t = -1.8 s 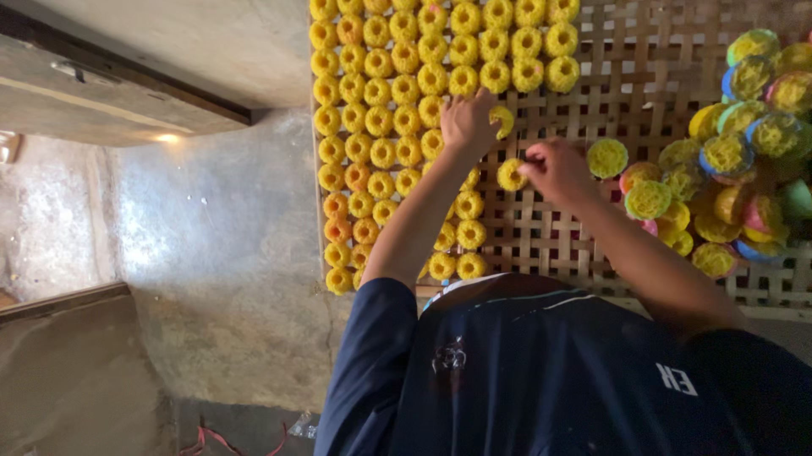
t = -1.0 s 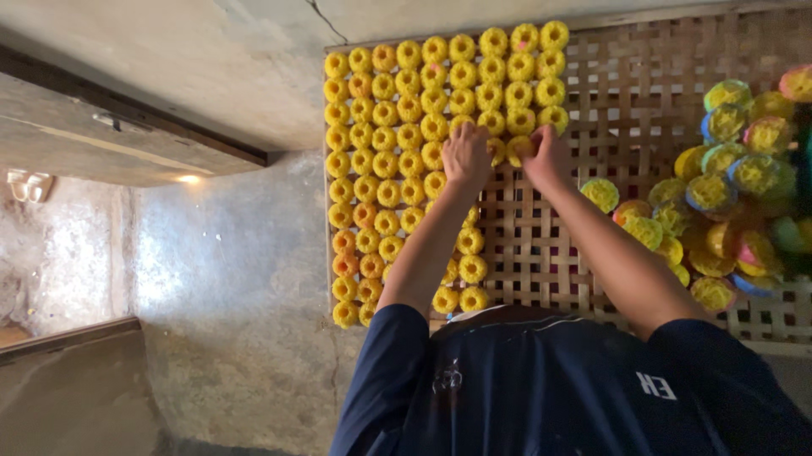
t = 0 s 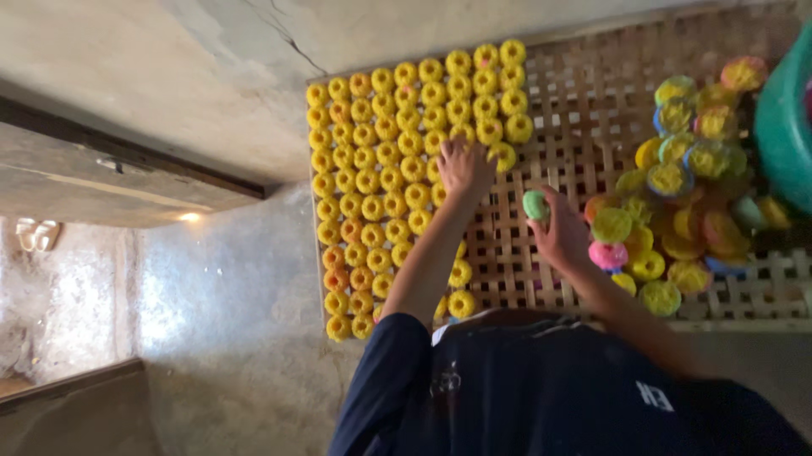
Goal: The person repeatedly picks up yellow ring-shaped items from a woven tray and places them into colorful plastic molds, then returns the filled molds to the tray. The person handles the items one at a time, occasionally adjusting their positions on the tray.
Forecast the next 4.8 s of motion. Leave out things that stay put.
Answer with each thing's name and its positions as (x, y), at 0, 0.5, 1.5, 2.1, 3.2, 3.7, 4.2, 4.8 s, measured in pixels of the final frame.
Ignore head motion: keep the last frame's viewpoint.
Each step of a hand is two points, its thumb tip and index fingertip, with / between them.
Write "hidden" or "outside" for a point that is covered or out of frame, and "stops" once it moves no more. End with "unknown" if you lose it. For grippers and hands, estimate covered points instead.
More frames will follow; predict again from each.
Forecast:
yellow ring: (551, 205) (522, 197) (528, 151) (474, 158) stops
green plastic mold: (535, 205) (806, 97) (693, 148) (739, 96) hidden hidden hidden hidden
blue plastic mold: hidden hidden hidden hidden (492, 186) (498, 194) (809, 144) hidden
green plastic mold: hidden hidden hidden hidden (437, 255) (442, 233) (465, 240) (519, 239)
yellow ring: hidden hidden hidden hidden hidden (451, 231) (455, 239) (491, 243)
left hand: (498, 158)/(479, 152) (498, 161)/(476, 154) (488, 166)/(479, 148) (510, 229)/(497, 212) (447, 268)/(432, 252) (433, 238)/(433, 226) (476, 251)/(469, 229) (499, 264)/(486, 224)
right hand: (529, 220)/(547, 192) (739, 125)/(791, 106) (531, 148)/(543, 143) (710, 120)/(755, 78) (482, 205)/(499, 184) (489, 210)/(511, 191) (787, 176)/outside (590, 222)/(602, 217)

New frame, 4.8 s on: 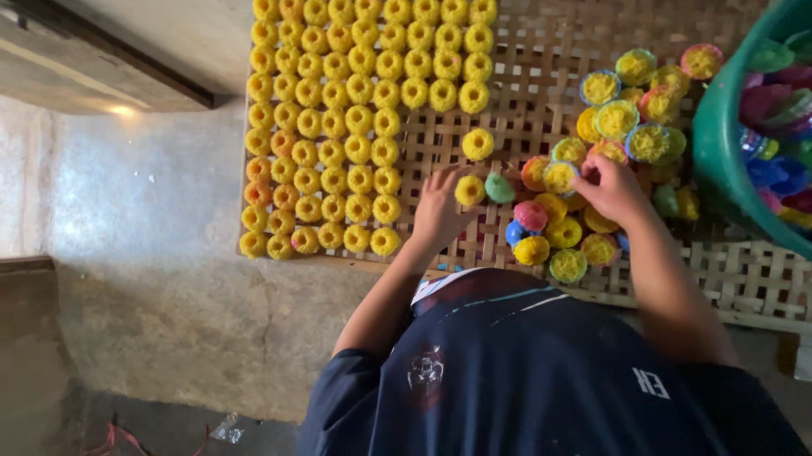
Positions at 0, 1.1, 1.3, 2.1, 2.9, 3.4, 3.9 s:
green plastic mold: (500, 189) (796, 114) hidden hidden hidden hidden hidden
blue plastic mold: (560, 176) outside hidden hidden hidden hidden hidden
yellow ring: (560, 176) (505, 111) stops
pink plastic mold: hidden hidden (538, 172) (517, 162) (507, 152) (570, 147) hidden
green plastic mold: hidden (571, 150) (571, 150) (567, 159) (571, 128) (593, 124) hidden
yellow ring: hidden hidden (537, 172) hidden (529, 152) (513, 154) (499, 156)
left hand: (475, 213)/(468, 168) (571, 169)/(561, 115) (535, 170)/(533, 149) (508, 183)/(507, 160) (501, 181)/(504, 155) (560, 173)/(566, 121) (525, 222)/(524, 176)
right hand: (571, 181)/(582, 177) (767, 110)/outside (690, 130)/(722, 78) (574, 155)/(575, 145) (557, 151)/(579, 137) (586, 155)/(602, 132) outside

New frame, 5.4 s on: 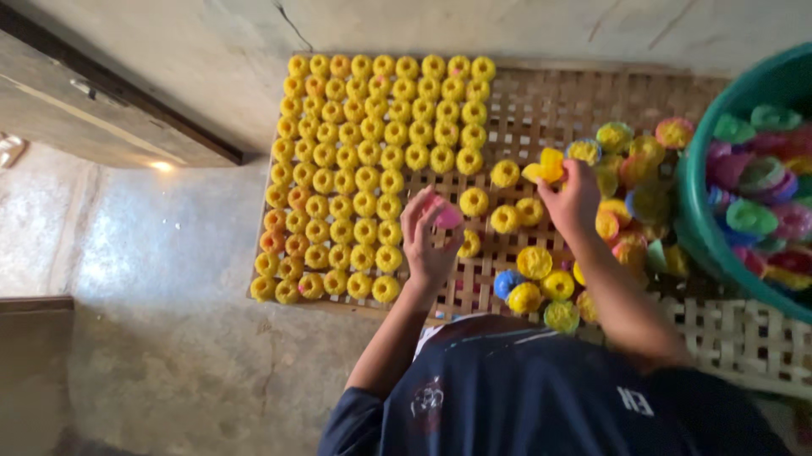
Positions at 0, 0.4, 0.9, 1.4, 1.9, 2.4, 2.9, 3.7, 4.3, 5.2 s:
yellow ring: (473, 201) (473, 201) (473, 201) (473, 201) (496, 215) (490, 194) stops
yellow ring: (468, 243) (468, 243) (468, 243) (468, 243) (468, 243) (468, 243) (524, 255) (467, 216) (454, 216) (454, 216)
yellow ring: (505, 174) (505, 174) (505, 174) (505, 174) (505, 174) (505, 174) (505, 174) (505, 174) (543, 176) (478, 247)
yellow ring: (505, 219) (505, 219) (505, 219) (505, 219) (505, 219) (505, 219) (505, 219) (505, 219) (485, 228) (453, 242)
pink plastic mold: (445, 215) (431, 207) (421, 203) (663, 219) hidden hidden hidden hidden hidden hidden
yellow ring: hidden hidden (433, 197) (428, 215) (464, 215) (464, 191) stops
yellow plastic mold: (552, 165) (584, 165) hidden hidden hidden hidden hidden hidden hidden hidden
yellow ring: (535, 174) (452, 198) (452, 198) (452, 198) (452, 198) (452, 198) (535, 181) (488, 218) (477, 212) (477, 212)
left hand: (457, 220)/(441, 200) (442, 225)/(437, 197) (430, 224)/(420, 195) (522, 250)/(515, 202) (457, 210)/(457, 193) (460, 189)/(455, 179) (524, 257)/(518, 233) (464, 218)/(459, 204) (538, 224)/(542, 200) (450, 242)/(444, 231)
right hand: (541, 176)/(561, 167) (563, 185)/(587, 178) (686, 200)/(718, 187) (644, 221)/(649, 209) (502, 213)/(502, 196) (493, 189)/(503, 184) (542, 188)/(543, 158) (493, 214)/(500, 209) (545, 174)/(555, 162) (479, 238)/(488, 232)

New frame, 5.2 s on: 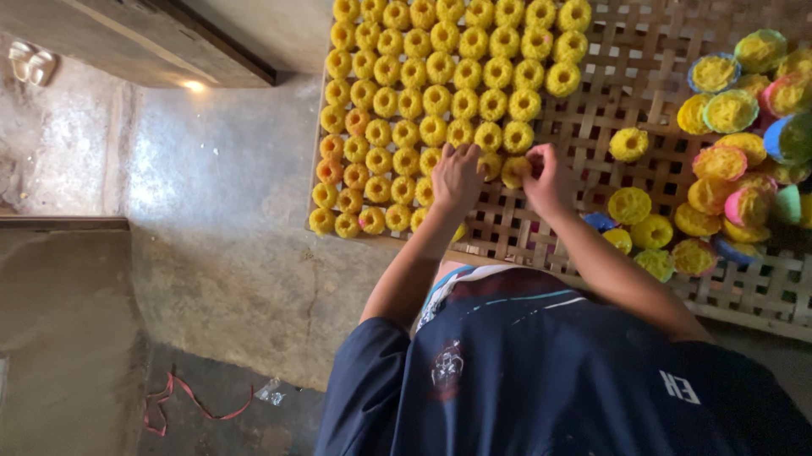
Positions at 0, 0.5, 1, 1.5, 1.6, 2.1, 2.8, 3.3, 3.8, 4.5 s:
yellow ring: (515, 171) (572, 137) stops
yellow ring: (629, 144) (625, 144) (510, 191) (463, 195) (464, 198) (521, 168) stops
yellow plastic mold: (629, 205) (629, 205) (629, 205) (629, 205) (629, 205) (593, 194) (549, 180) (435, 201) (474, 225) (443, 218)
yellow ring: (629, 205) (629, 205) (629, 205) (629, 205) (629, 205) (596, 194) (555, 181) (444, 203) (484, 219) (493, 228)
left hand: (483, 167)/(477, 156) (444, 176)/(441, 165) (454, 191)/(446, 180) (437, 208)/(435, 200) (446, 220)/(442, 210) (441, 216)/(432, 207) (412, 192)/(414, 177) (435, 199)/(455, 184) (467, 215)/(478, 204) (452, 216)/(446, 200)
right hand: (517, 164)/(528, 157) (617, 136)/(630, 126) (525, 187)/(534, 173) (482, 196)/(489, 185) (488, 190)/(497, 179) (594, 178)/(597, 174) (558, 191)/(558, 166) (453, 211)/(444, 192) (500, 215)/(497, 208) (499, 225)/(512, 208)

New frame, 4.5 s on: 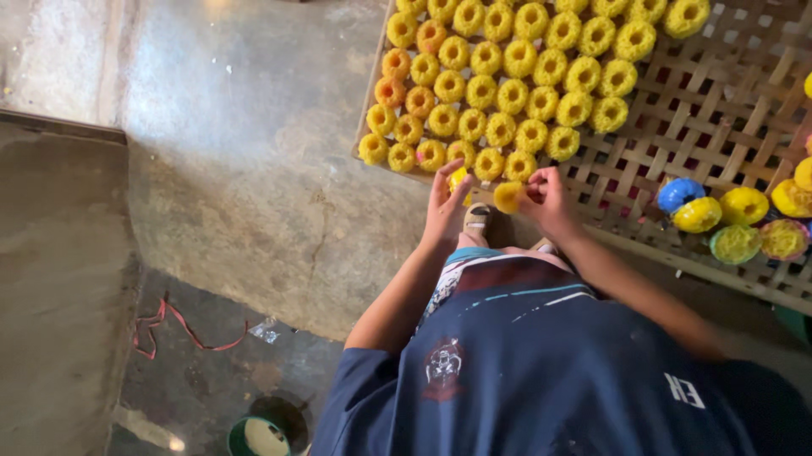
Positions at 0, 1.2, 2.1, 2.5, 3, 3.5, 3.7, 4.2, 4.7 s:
yellow plastic mold: (459, 184) (536, 196) (527, 182) (535, 173) (536, 165) (481, 142) (485, 148) (518, 172) hidden
yellow ring: (510, 196) (526, 193) stops
blue plastic mold: (680, 195) (638, 181) (562, 136) (547, 153) (555, 158) (499, 132) (503, 139) (532, 161) (545, 182)
yellow ring: hidden hidden hidden (555, 160) (591, 155) (564, 170) (568, 163) (565, 168) (565, 168)
yellow plastic mold: (697, 214) (697, 214) (697, 214) (697, 214) (697, 214) (697, 214) (697, 214) (623, 166) (574, 174)
yellow ring: hidden hidden hidden hidden hidden hidden hidden (622, 166) (575, 174)
left hand: (468, 180)/(463, 162) (531, 176)/(546, 173) (522, 158)/(537, 155) (532, 148)/(554, 135) (550, 156)/(554, 142) (493, 130)/(491, 116) (495, 135)/(495, 122) (526, 150)/(534, 139) (548, 159)/(570, 149)
right hand: (517, 193)/(533, 176) (620, 189)/(640, 158) (557, 148)/(576, 130) (575, 170)/(585, 157) (599, 166)/(599, 149) (563, 169)/(584, 154) (559, 162)/(579, 150) (604, 180)/(630, 148) (584, 202)/(600, 168)

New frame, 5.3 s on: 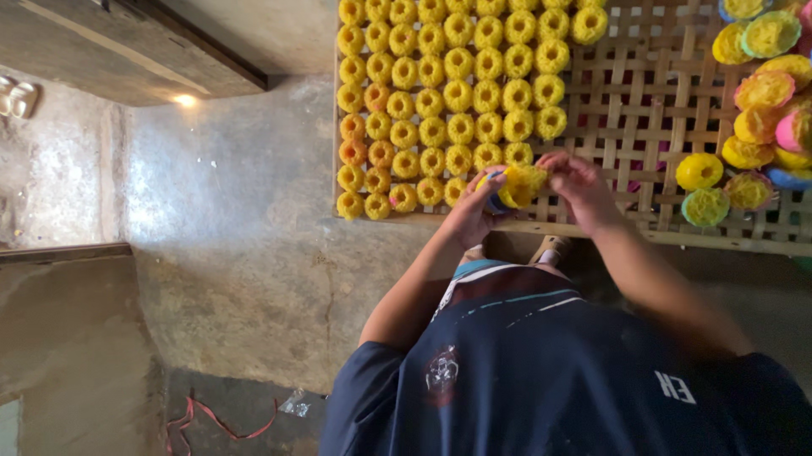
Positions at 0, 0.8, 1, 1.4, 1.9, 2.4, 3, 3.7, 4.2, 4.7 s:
yellow plastic mold: hidden hidden (488, 180) (454, 168) (459, 175) (576, 180) outside outside outside hidden
blue plastic mold: (497, 198) (496, 195) (500, 182) (466, 167) (470, 172) (596, 182) outside outside outside hidden
yellow plastic mold: (513, 190) (512, 189) (513, 187) (462, 162) (469, 168) (640, 175) hidden hidden hidden hidden
yellow ring: (527, 181) (530, 175) (530, 174) (538, 201) (510, 216) (407, 233) (407, 233) (407, 233) hidden hidden
yellow plastic mold: (699, 172) (699, 172) (699, 172) (699, 172) (699, 172) (699, 172) (570, 186) (495, 119) outside outside
green plastic mold: (704, 208) (704, 208) (704, 208) (704, 208) (704, 208) (704, 208) (704, 208) (595, 99) (625, 98) outside
yellow ring: hidden hidden hidden hidden hidden hidden hidden (499, 137) (556, 120) (556, 120)
yellow ring: hidden (701, 209) (701, 209) (701, 209) (701, 209) (701, 209) (701, 209) (585, 101) (560, 106) (539, 111)
left hand: (499, 178)/(505, 170) (498, 174)/(505, 168) (507, 174)/(507, 168) (486, 171)/(470, 156) (485, 175)/(474, 161) (542, 185)/(541, 164) (546, 205)/(571, 171) (515, 164)/(513, 131) (536, 128)/(518, 80) (571, 115)/(559, 58)
right hand: (552, 179)/(549, 170) (547, 181)/(543, 169) (545, 177)/(543, 164) (542, 198)/(553, 182) (511, 219)/(521, 205) (581, 188)/(594, 146) (570, 215)/(573, 201) (573, 132)/(599, 102) (593, 120)/(643, 80) (776, 74)/outside

